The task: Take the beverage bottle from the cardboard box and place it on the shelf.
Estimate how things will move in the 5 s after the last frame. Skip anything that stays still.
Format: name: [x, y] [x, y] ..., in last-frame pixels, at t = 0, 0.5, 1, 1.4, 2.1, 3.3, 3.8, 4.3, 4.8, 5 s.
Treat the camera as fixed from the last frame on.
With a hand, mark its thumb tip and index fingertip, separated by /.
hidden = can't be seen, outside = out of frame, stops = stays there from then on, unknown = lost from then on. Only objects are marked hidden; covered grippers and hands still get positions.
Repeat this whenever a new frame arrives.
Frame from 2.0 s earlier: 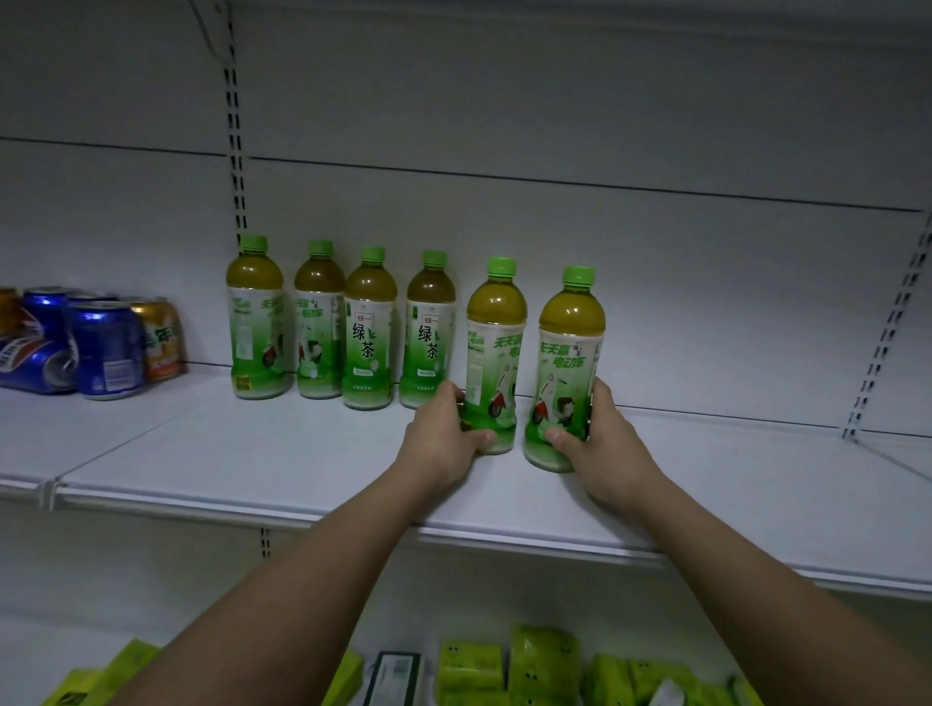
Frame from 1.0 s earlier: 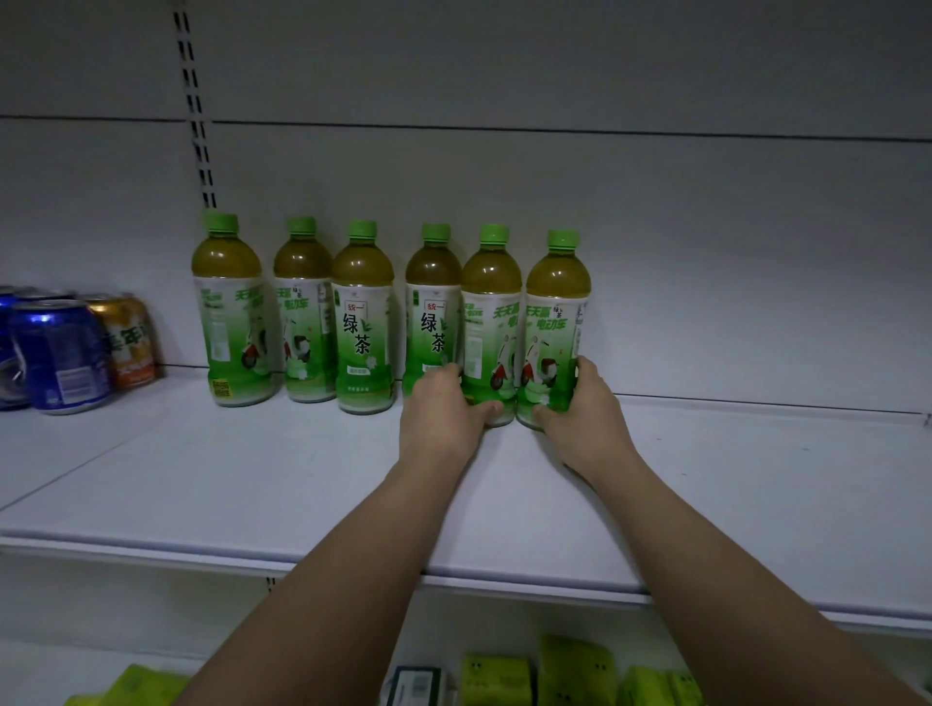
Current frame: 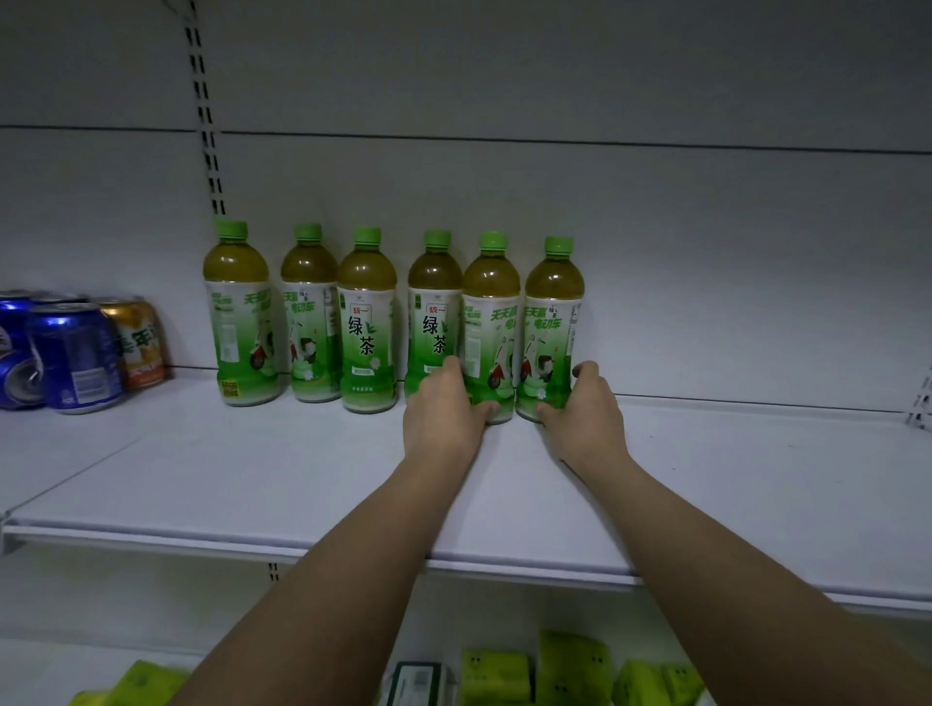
left hand: [496, 405]/[465, 377] [522, 436]/[478, 429] outside outside outside outside outside outside outside outside
right hand: [538, 403]/[568, 378] [586, 437]/[601, 465] outside outside outside outside outside outside outside outside

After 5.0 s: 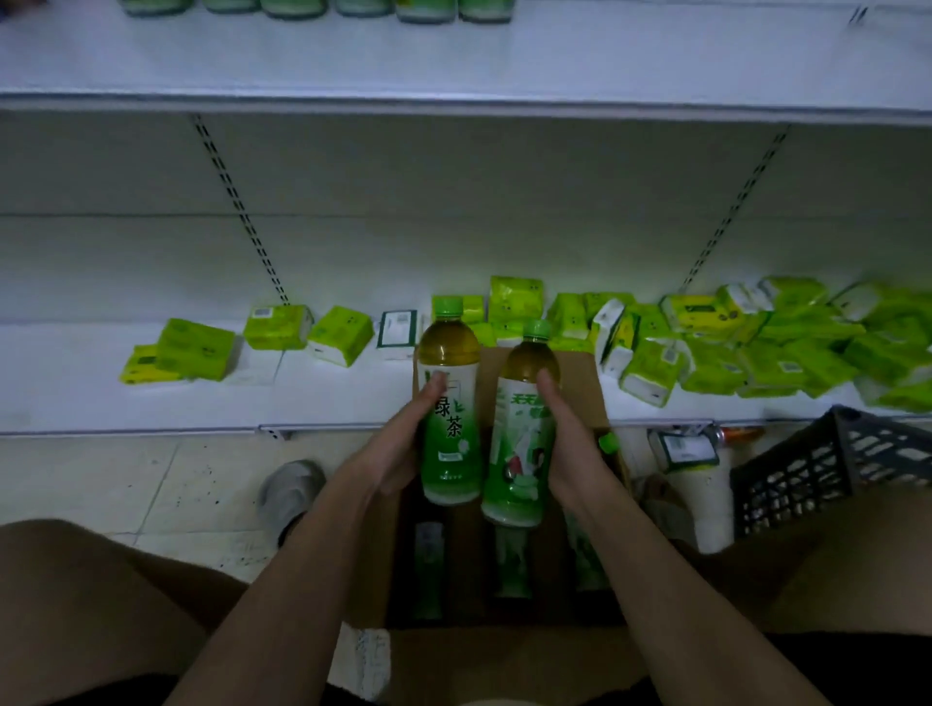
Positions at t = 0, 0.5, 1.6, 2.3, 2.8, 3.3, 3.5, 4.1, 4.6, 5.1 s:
green tea bottle: [449, 402] [362, 60] outside outside outside outside outside outside stops
green tea bottle: [521, 425] [536, 70] outside outside outside outside outside outside stops
left hand: [446, 382]/[478, 397] [386, 27]/[413, 67] outside outside outside outside outside outside outside [374, 129]/[347, 153]
right hand: [532, 377]/[501, 388] outside outside outside outside outside outside outside outside/[276, 10] [393, 145]/[420, 177]

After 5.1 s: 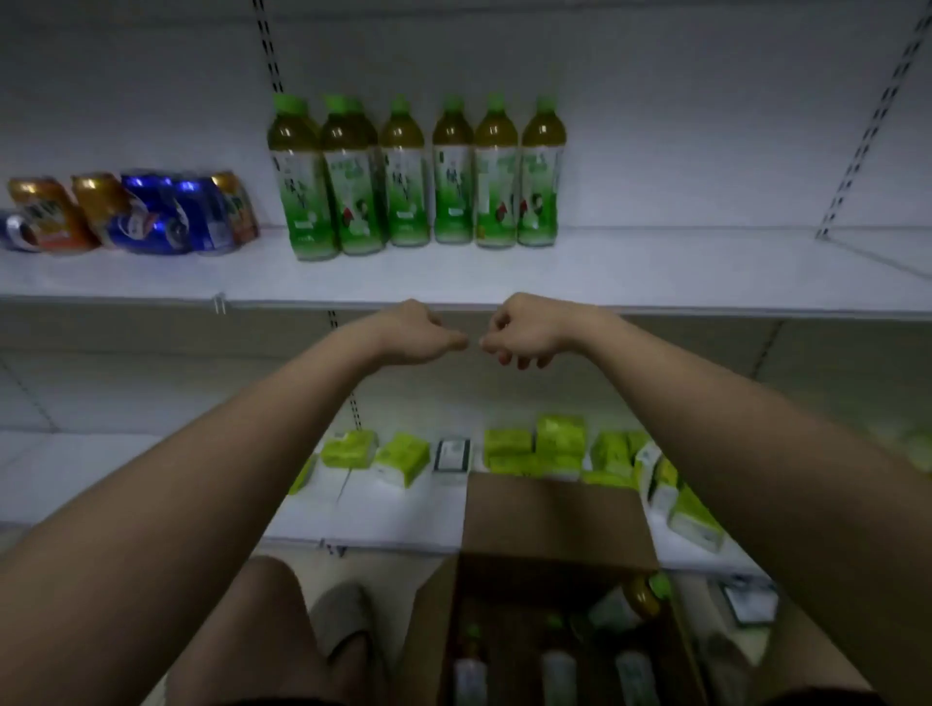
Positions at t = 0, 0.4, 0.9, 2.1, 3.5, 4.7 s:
green tea bottle: [469, 673] [469, 673] [469, 673] [504, 703] [497, 511] [426, 214]
green tea bottle: [558, 665] [558, 665] [558, 665] [561, 700] [563, 509] [512, 211]
left hand: [468, 333]/[446, 342] [511, 529]/[497, 530] [503, 660]/[507, 675] outside [513, 545]/[502, 517] [442, 235]/[423, 205]
right hand: [478, 340]/[493, 358] [526, 511]/[528, 531] [561, 649]/[568, 668] outside [545, 556]/[574, 525] [490, 246]/[535, 215]

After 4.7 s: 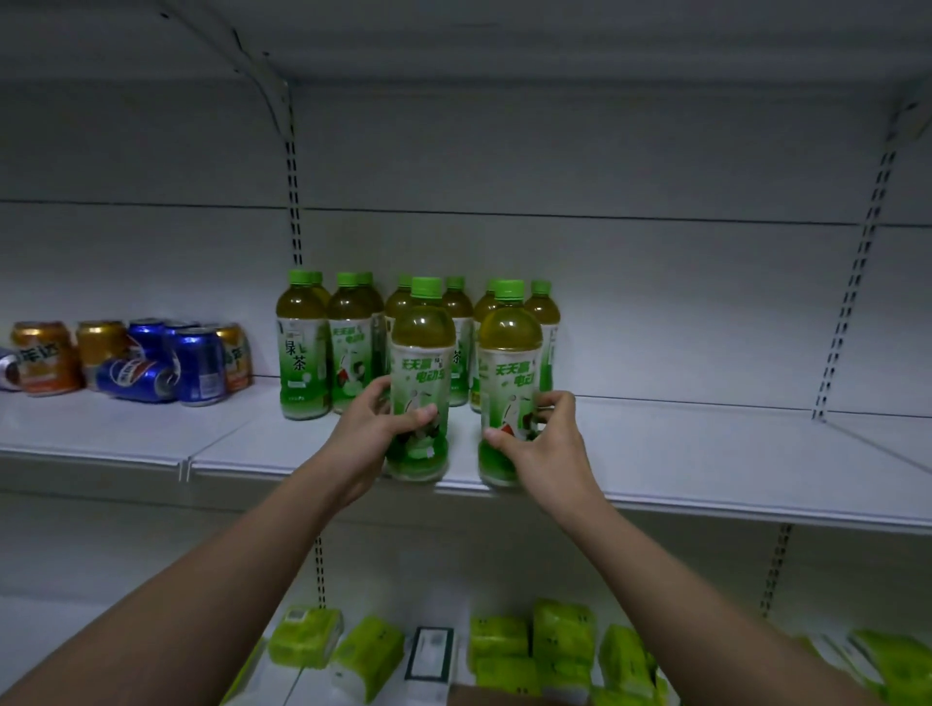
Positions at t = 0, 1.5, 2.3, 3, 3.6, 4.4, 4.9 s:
green tea bottle: [421, 380] [396, 352] stops
green tea bottle: [508, 383] [441, 352] [440, 346] [445, 332] stops
left hand: [435, 413]/[419, 377] [409, 410]/[382, 381] [412, 401]/[380, 378] [461, 418]/[440, 423] outside outside outside
right hand: [485, 428]/[532, 397] [432, 411]/[462, 367] [427, 401]/[454, 369] [474, 428]/[491, 448] [543, 690]/outside outside unknown

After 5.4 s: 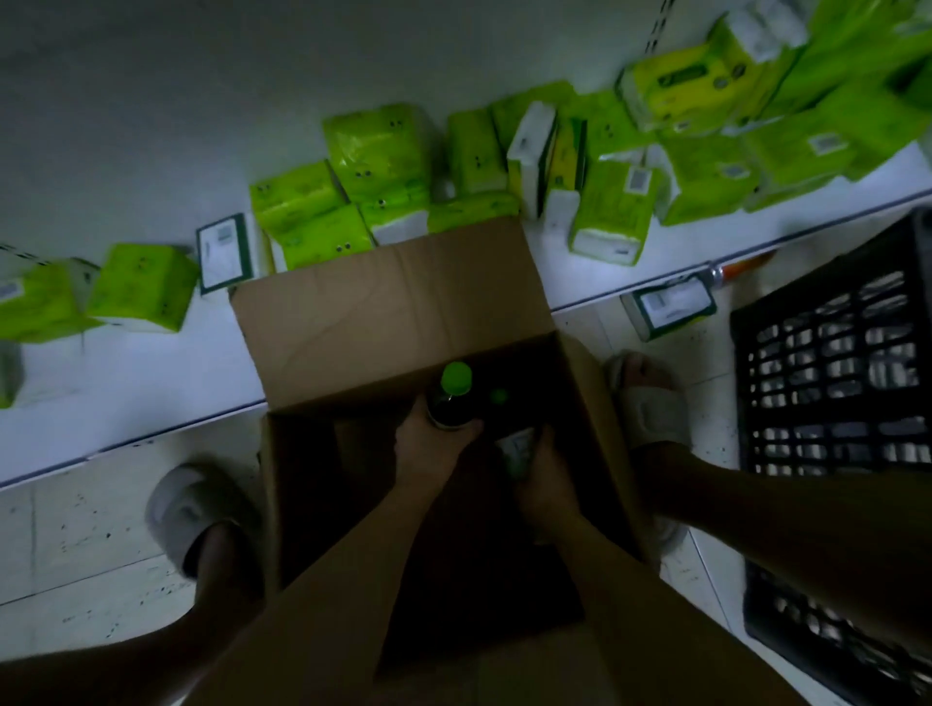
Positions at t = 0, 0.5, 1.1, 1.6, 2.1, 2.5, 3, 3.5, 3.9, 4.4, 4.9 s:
green tea bottle: [451, 408] [291, 453] hidden hidden hidden hidden hidden hidden hidden hidden hidden
green tea bottle: [517, 454] [453, 458] hidden hidden hidden hidden hidden hidden hidden hidden hidden
left hand: [482, 424]/[443, 397] [348, 466]/[315, 419] unknown
right hand: [538, 434]/[566, 403] [435, 478]/[461, 395] unknown

